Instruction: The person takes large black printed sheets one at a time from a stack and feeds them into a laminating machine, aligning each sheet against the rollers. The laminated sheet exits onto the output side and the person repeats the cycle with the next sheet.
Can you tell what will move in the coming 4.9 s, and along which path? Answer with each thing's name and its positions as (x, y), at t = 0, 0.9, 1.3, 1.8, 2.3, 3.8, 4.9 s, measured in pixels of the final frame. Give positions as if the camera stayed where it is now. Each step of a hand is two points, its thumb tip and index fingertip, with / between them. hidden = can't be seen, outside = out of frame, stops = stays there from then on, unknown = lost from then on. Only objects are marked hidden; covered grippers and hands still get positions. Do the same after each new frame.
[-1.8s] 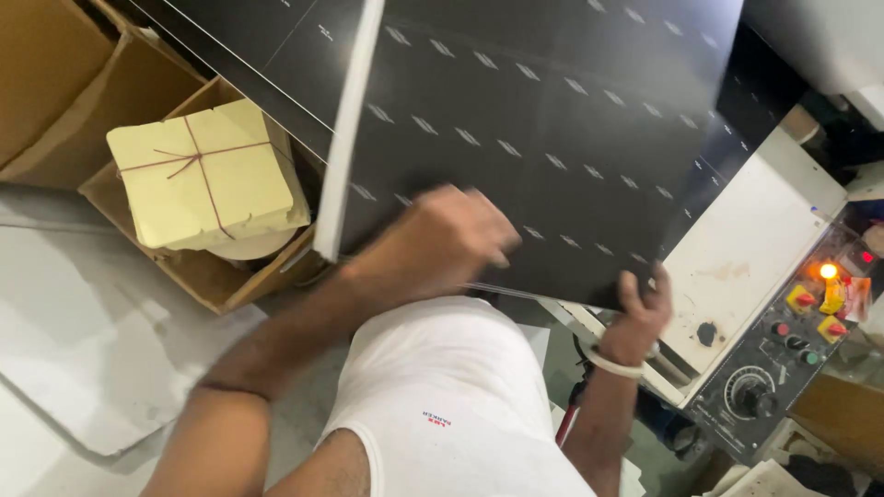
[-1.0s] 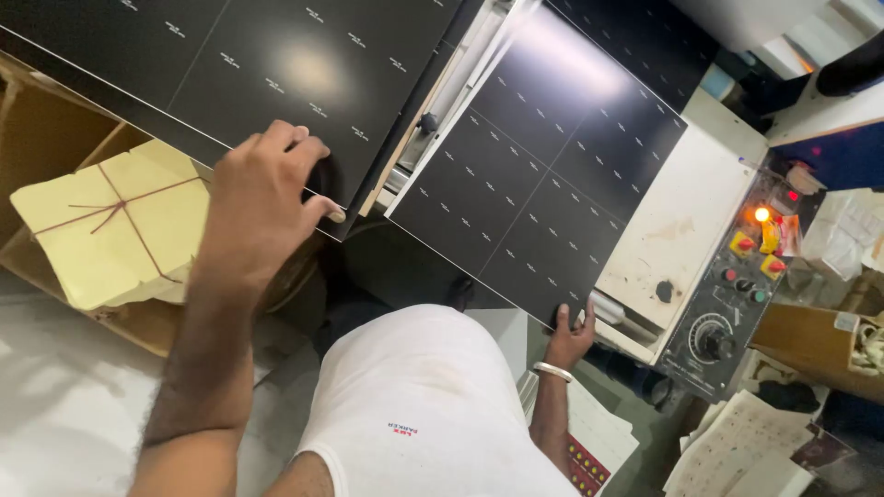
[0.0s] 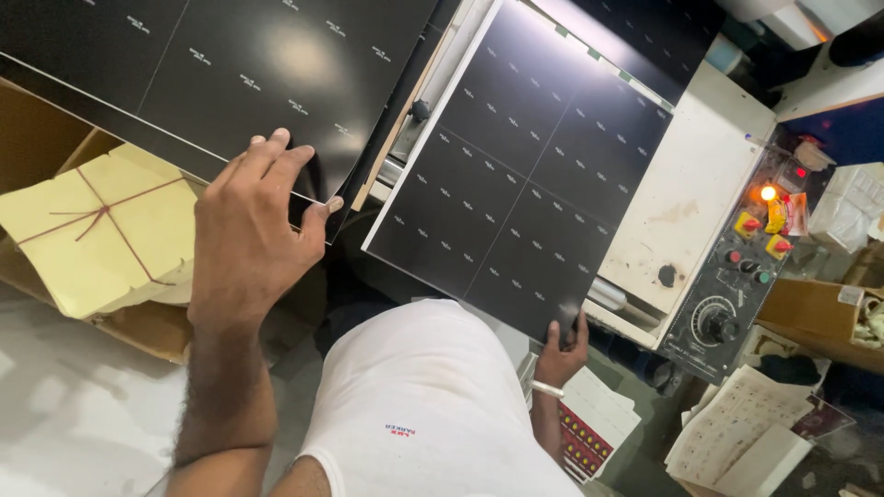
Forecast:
black printed sheet: (522, 177) (563, 127) (652, 10) (652, 10) (652, 10) hidden hidden
black printed sheet: (207, 76) (199, 46) (407, 105) (552, 166) (535, 159) (548, 131) (659, 1)
black printed sheet: hidden hidden (65, 21) (65, 21) (197, 59) (214, 27) (539, 169)
left hand: (319, 200)/(301, 147) (278, 145)/(306, 131) (448, 268)/(453, 249) (323, 220)/(313, 163) (330, 198)/(316, 156) (287, 186)/(297, 153) (315, 210)/(306, 161)
right hand: (555, 322)/(581, 306) (554, 235)/(571, 218) (559, 242)/(568, 218) (565, 309)/(588, 296) (559, 300)/(585, 288) (578, 234)/(606, 220) (561, 307)/(587, 295)

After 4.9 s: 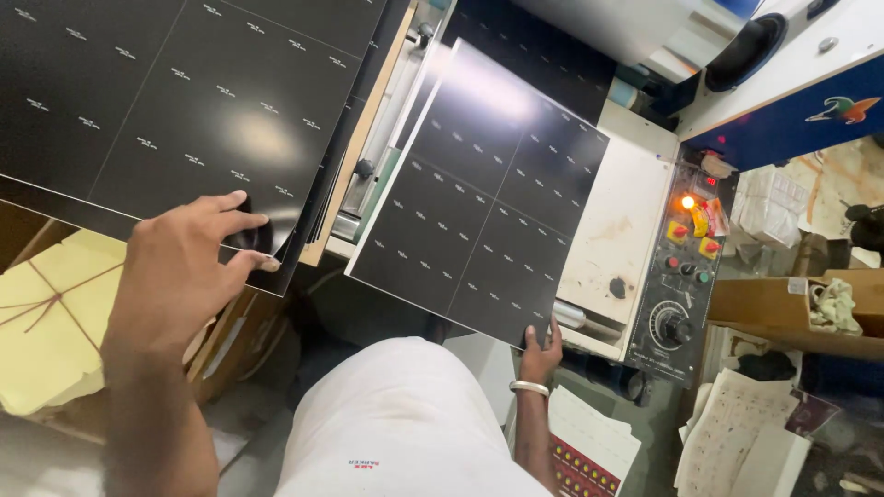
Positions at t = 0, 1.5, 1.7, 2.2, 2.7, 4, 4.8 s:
black printed sheet: (486, 200) (472, 186) (481, 177) (534, 48) stops
black printed sheet: (173, 104) (147, 136) (146, 135) (129, 80) (372, 147) (484, 191) (486, 170)
black printed sheet: hidden hidden hidden (281, 176) (281, 176) (163, 100) (147, 131)
left hand: (270, 262)/(257, 220) (259, 262)/(255, 221) (260, 260)/(256, 221) (208, 192)/(219, 188) (388, 286)/(382, 263) (265, 246)/(251, 204) (261, 249)/(254, 205)
right hand: (530, 326)/(552, 311) (532, 307)/(557, 288) (536, 279)/(559, 264) (491, 260)/(508, 238) (523, 273)/(535, 247) (519, 325)/(542, 307) (538, 294)/(565, 271)

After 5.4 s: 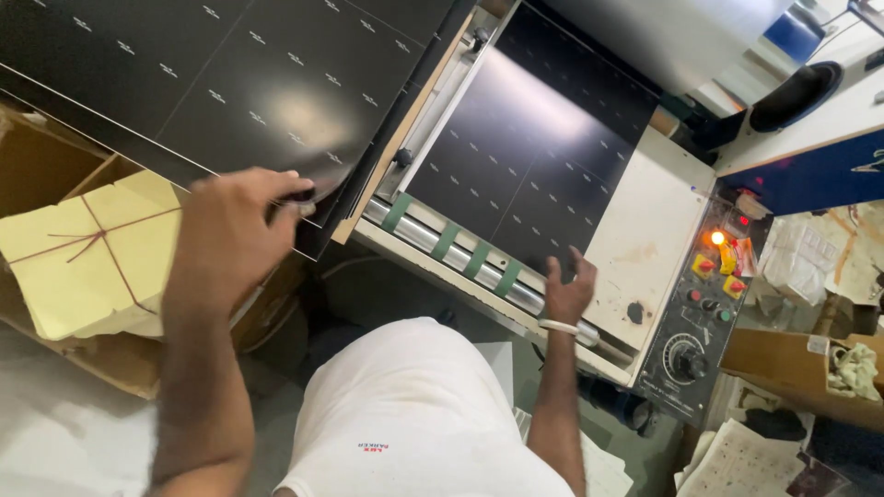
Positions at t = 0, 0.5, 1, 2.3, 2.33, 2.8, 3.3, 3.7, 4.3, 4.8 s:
black printed sheet: (532, 163) (599, 54) (599, 54) (599, 54) (599, 54) hidden hidden hidden hidden hidden
black printed sheet: (228, 83) (354, 124) (535, 177) (504, 209) (507, 204) (533, 161) (591, 72) stops
black printed sheet: hidden (116, 29) (116, 29) (229, 65) (232, 67) (227, 65) (212, 41) (390, 140) (513, 202) (501, 216)
black printed sheet: hidden hidden hidden hidden hidden hidden hidden (115, 57) (115, 57) (226, 88)
left hand: (298, 202)/(307, 180) (460, 316)/(457, 298) (318, 237)/(306, 173) (303, 226)/(300, 178) (304, 226)/(300, 178) (300, 224)/(298, 178) (298, 157)/(311, 157) (448, 297)/(444, 280) (313, 235)/(306, 186) (317, 220)/(306, 180)
right hand: (551, 262)/(572, 250) (485, 286)/(481, 259) (551, 328)/(574, 312) (531, 349)/(558, 333) (534, 344)/(561, 329) (568, 274)/(594, 263) (516, 253)/(516, 240) (523, 270)/(533, 245) (544, 334)/(563, 324) (531, 353)/(554, 337)

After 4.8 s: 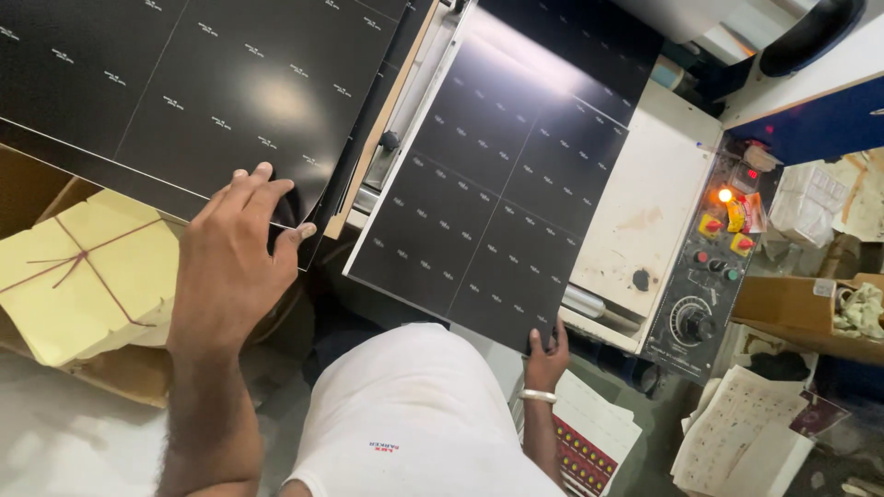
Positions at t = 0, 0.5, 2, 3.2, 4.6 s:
black printed sheet: (495, 196) (504, 174) hidden (563, 40) hidden
black printed sheet: (180, 90) (169, 89) (514, 143) (482, 206) (588, 58)
black printed sheet: hidden hidden (181, 91) (167, 87) (151, 73)
left hand: (299, 222)/(282, 180) (294, 229)/(279, 182) (303, 248)/(289, 182) (289, 223)/(283, 189) (234, 180)/(242, 173)
right hand: (534, 331)/(556, 313) (549, 299)/(578, 279) (576, 293)/(593, 273) (525, 349)/(554, 328) (480, 258)/(490, 239)

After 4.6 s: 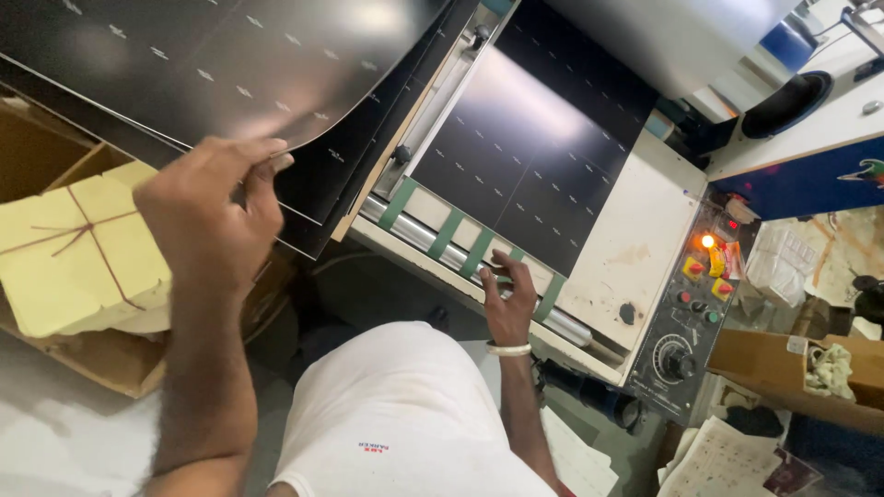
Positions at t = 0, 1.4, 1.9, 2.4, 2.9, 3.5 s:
black printed sheet: (228, 62) (509, 201) (498, 208) (512, 169) (547, 139) hidden
black printed sheet: hidden (235, 94) (249, 87) (269, 65) (356, 73) (505, 162)
left hand: (283, 165)/(290, 159) (315, 200)/(320, 175) (323, 219)/(317, 175) (323, 216)/(315, 172) (398, 199)/(407, 211) (329, 227)/(315, 162)
right hand: (485, 268)/(495, 250) (531, 336)/(553, 321) (532, 339)/(555, 324) (552, 270)/(577, 259) (490, 257)/(485, 236) (550, 310)/(571, 290)

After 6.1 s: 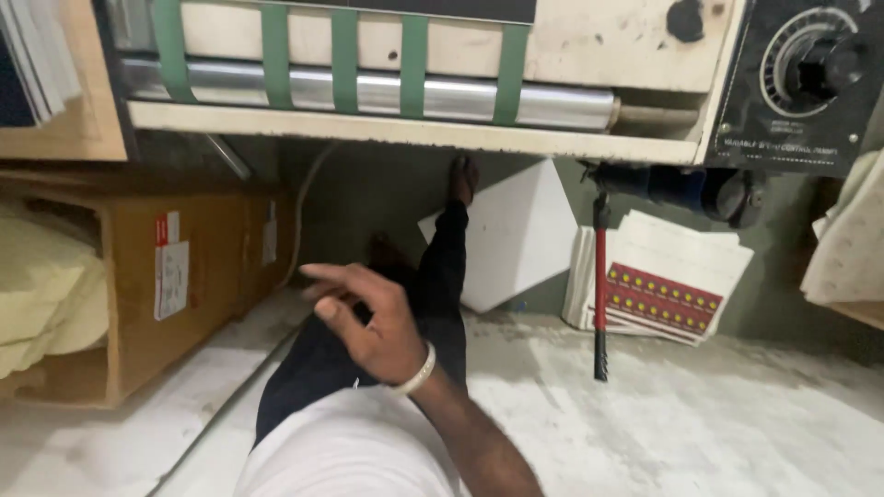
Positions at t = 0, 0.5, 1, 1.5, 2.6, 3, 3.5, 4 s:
black printed sheet: hidden (250, 140) (292, 84) (267, 120) outside hidden hidden hidden
right hand: (322, 302)/(308, 266) (473, 195)/(482, 154) (510, 208)/(534, 174) (544, 267)/(571, 224) (459, 176)/(466, 141) (427, 210)/(423, 186) (372, 178)/(365, 154) (265, 246)/(245, 211)

